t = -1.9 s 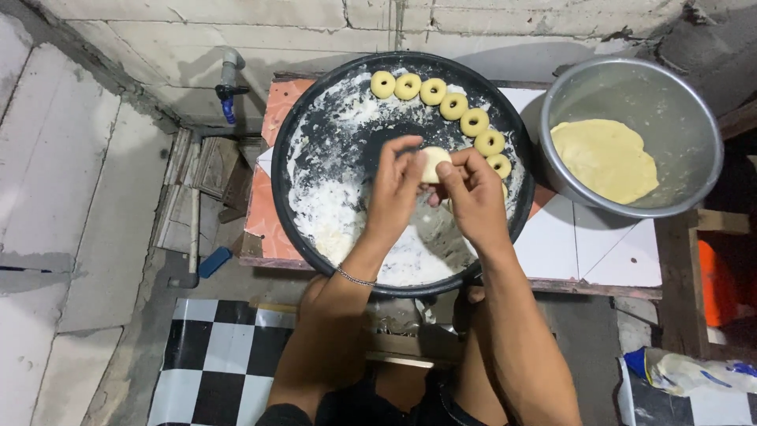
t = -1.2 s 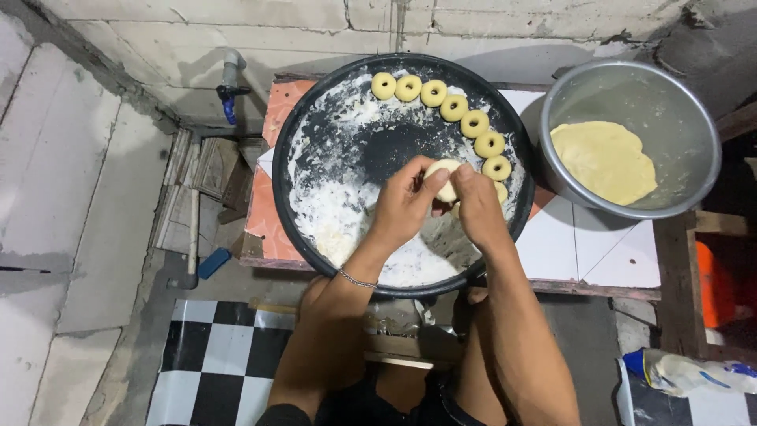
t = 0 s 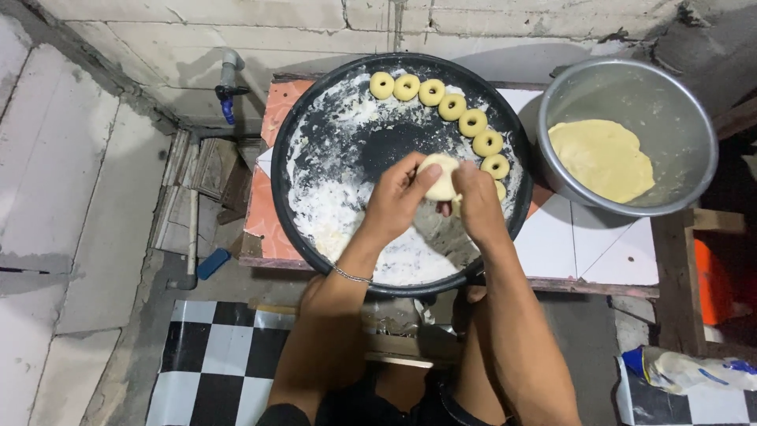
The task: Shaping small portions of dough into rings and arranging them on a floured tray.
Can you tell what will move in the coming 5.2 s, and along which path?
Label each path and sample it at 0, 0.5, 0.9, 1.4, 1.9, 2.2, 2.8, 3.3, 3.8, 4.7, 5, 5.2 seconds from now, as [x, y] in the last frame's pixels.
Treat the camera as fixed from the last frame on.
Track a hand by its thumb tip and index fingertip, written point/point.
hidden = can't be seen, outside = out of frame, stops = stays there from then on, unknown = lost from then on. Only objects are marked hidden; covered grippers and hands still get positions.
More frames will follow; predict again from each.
pale yellow dough piece: [439, 176] [440, 190] [445, 188] [437, 183] [437, 186] [435, 185] [439, 183] [448, 180] [458, 188] [456, 196] [460, 197] [449, 198]
left hand: [440, 170]/[442, 181] [444, 175]/[442, 191] [460, 193]/[449, 200] [438, 170]/[439, 189] [418, 151]/[441, 165] [421, 160]/[427, 182] [432, 160]/[442, 176] [458, 178]/[456, 188] [462, 186]/[454, 175] [464, 189]/[458, 202] [469, 192]/[463, 201] [458, 187]/[452, 197]
right hand: [460, 159]/[433, 205] [455, 161]/[437, 216] [467, 161]/[452, 201] [457, 154]/[445, 207] [440, 171]/[437, 210] [444, 169]/[442, 204] [449, 159]/[440, 196] [470, 151]/[465, 194] [491, 145]/[473, 175] [499, 147]/[465, 164] [498, 147]/[472, 178] [463, 155]/[464, 191]

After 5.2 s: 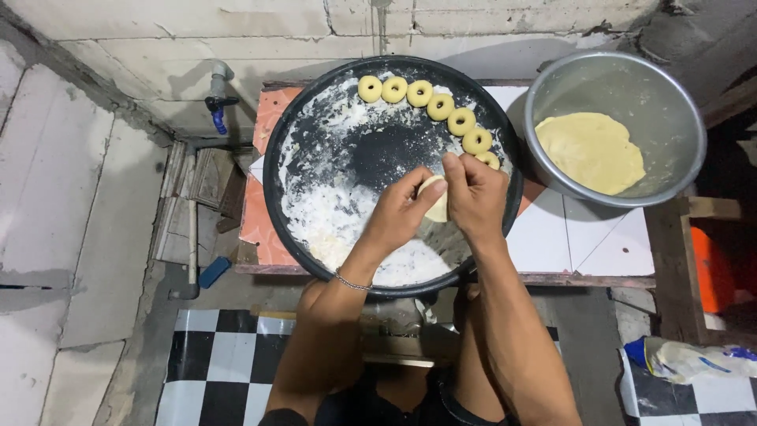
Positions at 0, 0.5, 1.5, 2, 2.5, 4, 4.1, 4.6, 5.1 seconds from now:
pale yellow dough piece: [436, 198] [438, 196] [433, 190] [430, 191] [434, 181] [430, 192] [429, 191] [420, 180] [422, 184]
left hand: [444, 186]/[440, 197] [449, 193]/[442, 176] [428, 180]/[435, 176] [425, 170]/[431, 192] [435, 179]/[437, 177] [442, 187]/[439, 187] [442, 183]/[437, 184] [415, 162]/[414, 160] [408, 156]/[414, 181]
right hand: [448, 154]/[451, 189] [466, 147]/[457, 185] [426, 163]/[441, 168] [451, 153]/[445, 170] [464, 149]/[452, 170] [454, 152]/[451, 166] [460, 151]/[452, 164] [422, 163]/[434, 156] [426, 160]/[429, 163]

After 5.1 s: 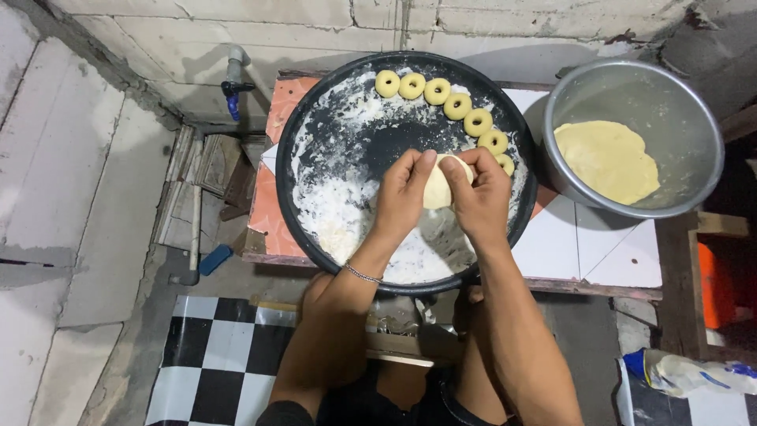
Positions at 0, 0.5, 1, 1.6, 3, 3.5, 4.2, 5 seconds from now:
pale yellow dough piece: [441, 182] [439, 184] [442, 197] [388, 145] [396, 143] [398, 142] [431, 166] [438, 176]
left hand: [431, 154]/[433, 179] [423, 152]/[426, 175] [445, 171]/[438, 195] [376, 136]/[379, 141] [380, 137]/[387, 145] [380, 141]/[388, 141] [431, 158]/[427, 152] [438, 160]/[439, 174]
right hand: [447, 158]/[450, 162] [470, 153]/[449, 167] [464, 150]/[451, 172] [437, 166]/[437, 174] [415, 192]/[407, 152] [394, 203]/[401, 147] [433, 165]/[436, 160] [454, 157]/[447, 173]

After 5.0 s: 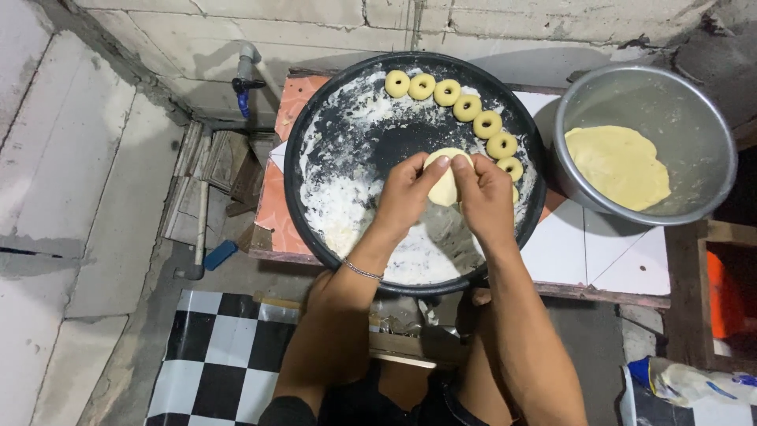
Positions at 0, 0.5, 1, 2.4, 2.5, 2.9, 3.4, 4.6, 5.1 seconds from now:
pale yellow dough piece: [446, 176] [448, 179] [453, 184] [445, 193] [447, 192] [450, 192] [456, 184] stops
left hand: [446, 160]/[447, 174] [441, 155]/[447, 164] [465, 176]/[461, 172] [452, 161]/[452, 183] [444, 157]/[450, 179] [450, 162]/[448, 187] [457, 167]/[458, 167] [443, 159]/[447, 168] [445, 161]/[456, 174]
right hand: [462, 157]/[454, 174] [472, 154]/[465, 172] [482, 152]/[474, 169] [461, 158]/[454, 174] [458, 158]/[455, 171] [465, 158]/[462, 172] [479, 152]/[476, 157] [468, 155]/[465, 182] [477, 152]/[468, 181]

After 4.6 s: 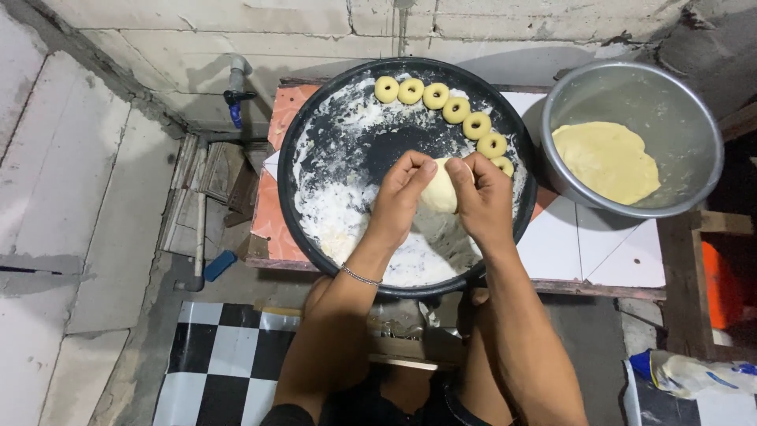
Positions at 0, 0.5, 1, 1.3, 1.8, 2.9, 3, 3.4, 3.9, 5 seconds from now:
pale yellow dough piece: [441, 186] [444, 187] [432, 189] [423, 189] [438, 189] [440, 193] [447, 187] [439, 188] [444, 188] [436, 185]
left hand: [431, 163]/[436, 171] [434, 165]/[446, 177] [426, 158]/[430, 178] [415, 150]/[424, 168] [432, 160]/[440, 172] [449, 175]/[448, 181] [453, 179]/[450, 176] [440, 170]/[443, 178] [448, 175]/[446, 176] [432, 160]/[438, 178]
right hand: [456, 158]/[454, 185] [464, 155]/[458, 184] [445, 160]/[444, 183] [429, 168]/[433, 180] [457, 154]/[448, 171] [456, 159]/[453, 165] [462, 154]/[463, 159] [451, 159]/[453, 169] [461, 157]/[459, 161] [447, 162]/[449, 171]

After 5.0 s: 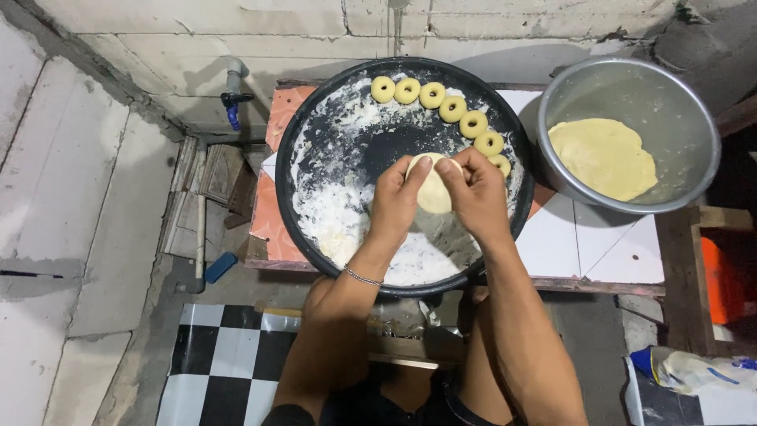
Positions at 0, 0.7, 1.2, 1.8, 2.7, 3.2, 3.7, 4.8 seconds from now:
right hand: [444, 161]/[446, 169] [444, 162]/[446, 176] [468, 150]/[451, 167] [459, 152]/[459, 171] [446, 159]/[446, 176] [452, 155]/[449, 171] stops

